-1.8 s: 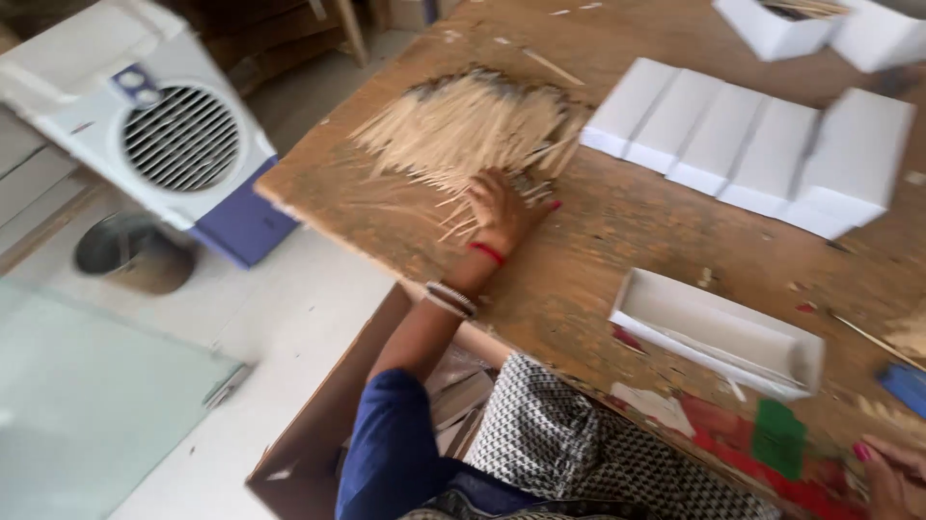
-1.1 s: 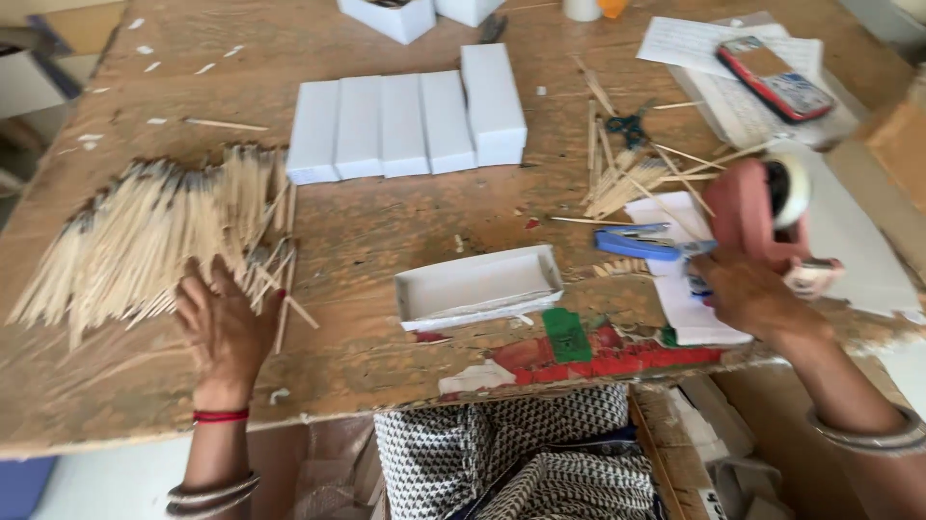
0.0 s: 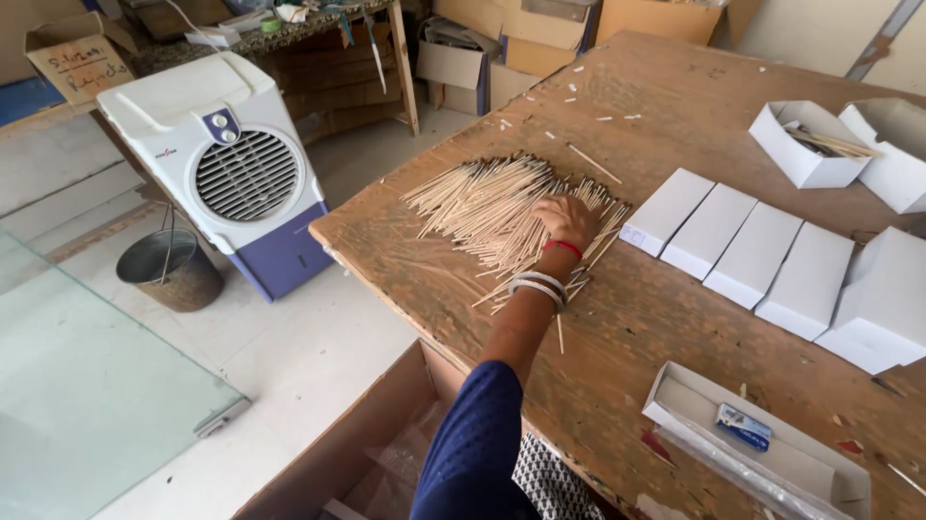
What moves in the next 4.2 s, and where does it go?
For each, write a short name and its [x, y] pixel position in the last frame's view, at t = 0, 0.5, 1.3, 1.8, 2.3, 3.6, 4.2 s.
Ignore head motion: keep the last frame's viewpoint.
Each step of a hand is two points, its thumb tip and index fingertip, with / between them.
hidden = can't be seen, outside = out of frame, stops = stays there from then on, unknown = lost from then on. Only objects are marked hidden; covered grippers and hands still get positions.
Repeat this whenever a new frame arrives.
bunch of wooden paintbrushes: [582, 217] [581, 210] [558, 254] [561, 296] [555, 299] [574, 316] [653, 305]
left hand: [597, 203]/[556, 201] [585, 201]/[582, 199] [593, 285]/[579, 262] [592, 310]/[583, 303] [588, 292]/[582, 276] [586, 321]/[581, 307] [660, 323]/[652, 301]

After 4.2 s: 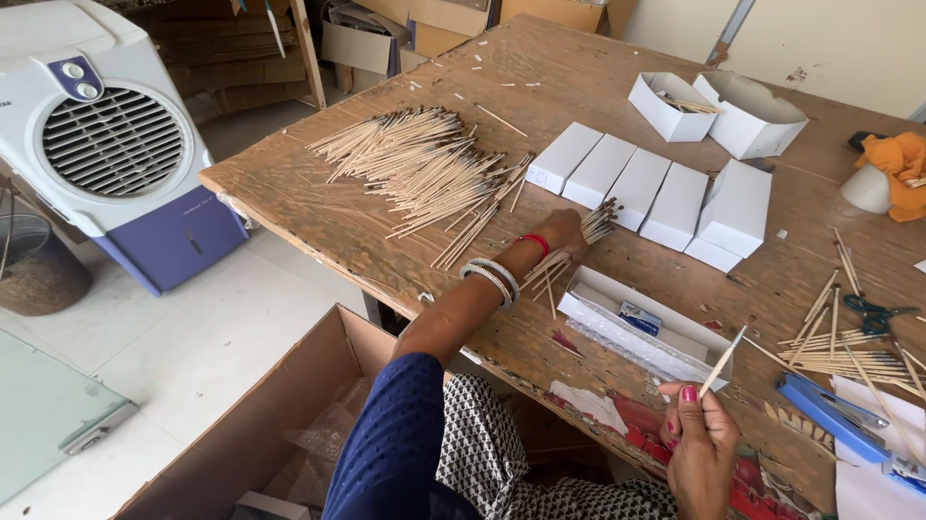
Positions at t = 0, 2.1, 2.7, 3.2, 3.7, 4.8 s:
bunch of wooden paintbrushes: [570, 246] [549, 472] outside outside outside outside
left hand: [577, 259]/[569, 243] [580, 511]/[573, 496] [571, 496]/[585, 490] outside outside [584, 481]/[598, 514]
right hand: [689, 389]/[663, 388] outside/[620, 492] outside outside outside outside

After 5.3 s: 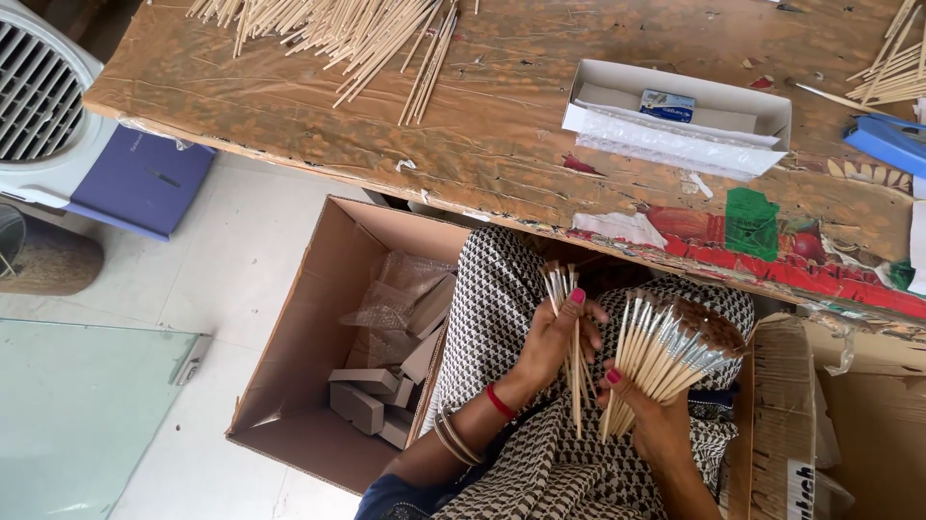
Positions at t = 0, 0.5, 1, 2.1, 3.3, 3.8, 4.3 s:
bunch of wooden paintbrushes: [654, 361] [640, 357] [640, 355] [632, 352] stops
left hand: [576, 296]/[599, 319] [620, 322]/[621, 327] [619, 322]/[624, 326] [628, 328]/[627, 324] [605, 310]/[596, 307] [625, 324]/[617, 315] [623, 322]/[619, 310]
right hand: [616, 375]/[624, 355] [611, 372]/[611, 362] [607, 372]/[603, 365] [607, 369]/[602, 363] [619, 373]/[614, 363] [609, 370]/[602, 364] [614, 372]/[610, 353]

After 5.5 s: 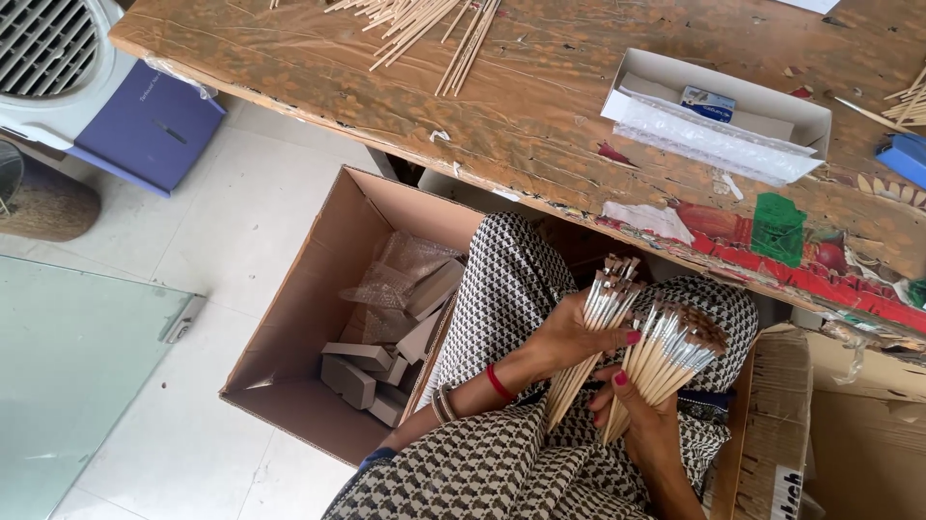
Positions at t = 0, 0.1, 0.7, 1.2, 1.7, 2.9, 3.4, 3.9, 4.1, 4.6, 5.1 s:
bunch of wooden paintbrushes: [631, 351] [629, 347] [628, 351] [627, 349] [627, 354] [616, 351] [617, 354] [615, 356] [588, 348] [585, 351] [562, 352]
left hand: [640, 333]/[638, 294] [629, 317]/[629, 294] [626, 322]/[625, 302] [636, 327]/[635, 305] [636, 342]/[639, 315] [622, 322]/[608, 289] [638, 341]/[620, 302] [639, 349]/[642, 320] [616, 327]/[610, 300] [620, 324]/[615, 307] [588, 324]/[580, 296]
right hand: [622, 372]/[616, 357] [616, 376]/[607, 361] [623, 374]/[629, 351] [622, 371]/[614, 359] [623, 370]/[617, 358] [625, 372]/[609, 374] [625, 375]/[610, 365] [627, 382]/[603, 380] [628, 383]/[603, 404] [631, 382]/[605, 407] [663, 357]/[634, 369]

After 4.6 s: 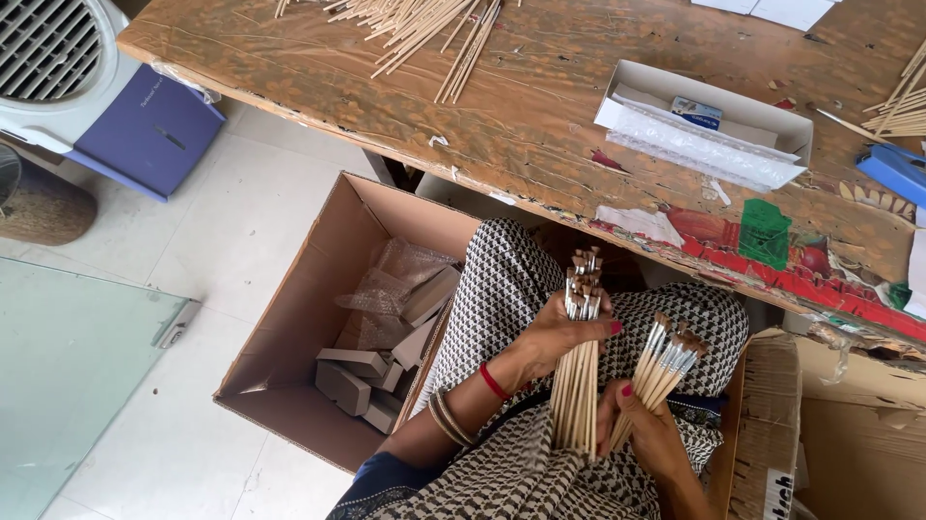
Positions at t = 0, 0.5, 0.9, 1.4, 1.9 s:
small blue staple box: [696, 113] [696, 113] [696, 113] [696, 113] [702, 92]
bunch of wooden paintbrushes: [580, 355] [559, 355] [510, 359] [400, 98] outside
left hand: [615, 328]/[610, 311] [584, 328]/[575, 300] [534, 378]/[530, 355] [443, 83]/[432, 88] [723, 74]/[753, 28]
right hand: [626, 386]/[600, 412] [656, 360]/[629, 373] [503, 82]/[506, 96] [481, 86]/[478, 51] outside

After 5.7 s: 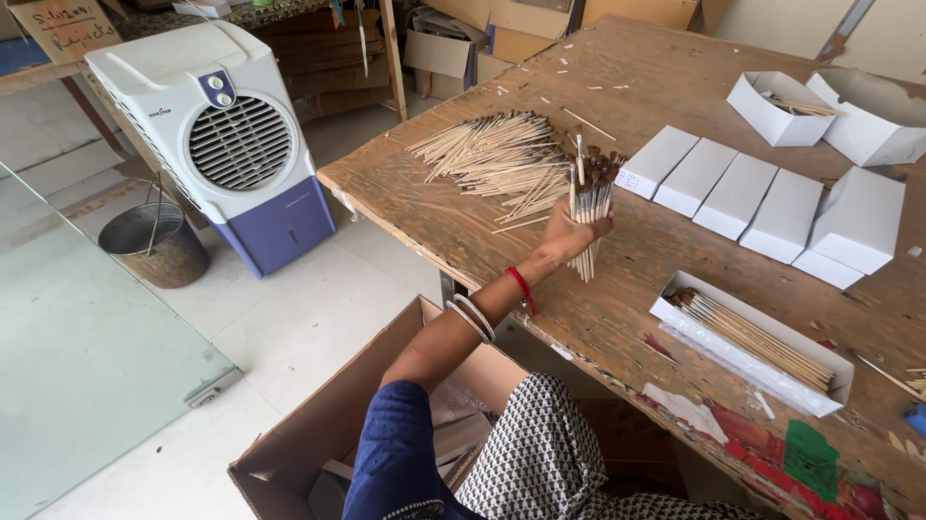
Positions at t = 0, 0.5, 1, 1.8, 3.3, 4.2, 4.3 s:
bunch of wooden paintbrushes: [590, 207] [701, 453] outside outside outside outside outside
left hand: [612, 223]/[613, 212] [665, 490]/[685, 466] [686, 453]/[707, 432] [621, 517]/outside [667, 508]/[670, 519] [655, 485]/[661, 495] [672, 506]/[680, 513]

